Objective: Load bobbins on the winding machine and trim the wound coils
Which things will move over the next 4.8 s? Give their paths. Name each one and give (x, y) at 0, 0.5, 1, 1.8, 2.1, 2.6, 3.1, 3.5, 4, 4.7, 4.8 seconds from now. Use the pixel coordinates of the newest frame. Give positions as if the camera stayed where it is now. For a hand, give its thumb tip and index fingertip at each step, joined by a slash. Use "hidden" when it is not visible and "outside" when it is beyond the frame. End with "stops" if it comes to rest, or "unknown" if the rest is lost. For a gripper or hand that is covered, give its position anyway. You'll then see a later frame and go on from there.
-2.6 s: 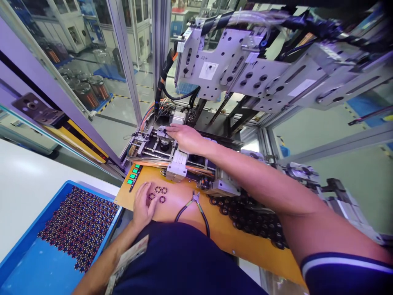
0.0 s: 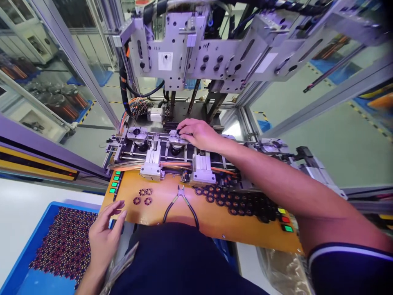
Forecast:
black ring bobbin: hidden hidden hidden hidden (200, 190) (194, 208) (184, 236) (196, 212) (230, 133) (226, 135) (226, 135)
left hand: (124, 213)/(121, 202) (126, 209)/(123, 199) (122, 211)/(121, 202) (175, 151)/(183, 136) (181, 170)/(183, 141) (171, 225)/(174, 207) (185, 246)/(191, 227) (157, 225)/(156, 208) (123, 208)/(116, 196) (123, 207)/(119, 196) (127, 203)/(123, 191)

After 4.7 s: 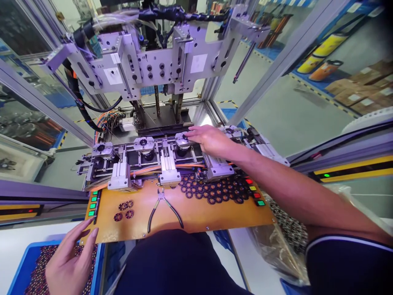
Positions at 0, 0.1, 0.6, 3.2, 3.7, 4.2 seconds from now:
left hand: (94, 231)/(90, 220) (96, 226)/(92, 214) (180, 154)/(186, 141) unknown
right hand: (199, 140)/(184, 140) (200, 142)/(184, 141) (231, 181)/(226, 168) (235, 126)/(228, 128) (236, 127)/(226, 130) (244, 133)/(227, 130)

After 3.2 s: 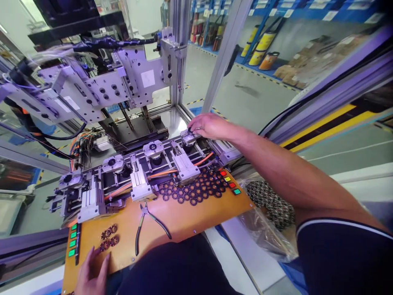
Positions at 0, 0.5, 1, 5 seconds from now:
red wire-wound coil: (105, 245) (105, 245) (105, 245) outside
right hand: (194, 131)/(190, 134) (195, 131)/(189, 135) (204, 135)/(190, 135) outside

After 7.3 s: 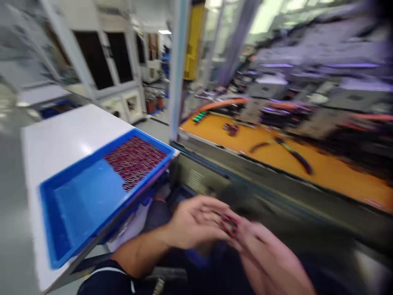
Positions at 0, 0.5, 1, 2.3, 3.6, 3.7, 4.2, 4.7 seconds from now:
red wire-wound coil: (230, 225) (233, 225) (237, 238) (244, 249) (240, 251) (239, 251) (236, 246) (237, 248)
left hand: (231, 251)/(230, 214) (237, 240)/(239, 217) (235, 251)/(240, 229) (239, 266)/(247, 241) (238, 269)/(245, 240) (239, 270)/(245, 241) (237, 263)/(245, 243) (237, 264)/(247, 247)
right hand: (239, 231)/(237, 247) (249, 239)/(252, 244) (254, 235)/(258, 252) (251, 233)/(264, 251) (253, 249)/(262, 271) (252, 249)/(260, 270) (264, 263)/(256, 250) (254, 259)/(249, 259)

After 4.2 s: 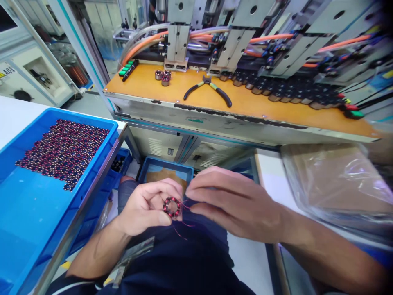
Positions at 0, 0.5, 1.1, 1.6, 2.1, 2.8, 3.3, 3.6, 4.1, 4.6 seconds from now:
red wire-wound coil: (172, 207) (173, 209) (182, 202) (179, 195) (190, 217) (172, 206) (177, 225) (180, 217) (181, 216) (172, 201)
left hand: (173, 225)/(180, 200) (173, 226)/(182, 202) (184, 226)/(184, 186) (176, 214)/(177, 196) (158, 221)/(181, 206) (167, 225)/(166, 205) (152, 200)/(183, 211) (171, 224)/(186, 210) (158, 230)/(170, 202) (167, 235)/(170, 202)
right hand: (196, 209)/(188, 202) (188, 211)/(184, 213) (195, 201)/(193, 206) (193, 199)/(191, 205) (200, 220)/(199, 226) (183, 209)/(185, 216) (189, 226)/(188, 233) (192, 219)/(189, 222) (192, 215)/(190, 220) (186, 205)/(187, 206)

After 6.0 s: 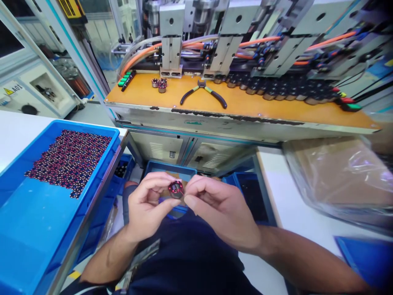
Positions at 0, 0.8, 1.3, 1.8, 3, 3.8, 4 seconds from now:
red wire-wound coil: (176, 189) (183, 195) (183, 198) (178, 193) (176, 199) (173, 197) (177, 200)
left hand: (181, 203)/(171, 187) (182, 214)/(166, 180) (193, 210)/(189, 189) (175, 199)/(184, 188) (178, 208)/(183, 193) (175, 207)/(179, 196) (176, 208)/(184, 200)
right hand: (185, 195)/(190, 206) (181, 202)/(183, 193) (190, 206)/(193, 206) (188, 205)/(177, 203) (194, 226)/(193, 216) (206, 201)/(198, 197) (198, 207)/(187, 197)

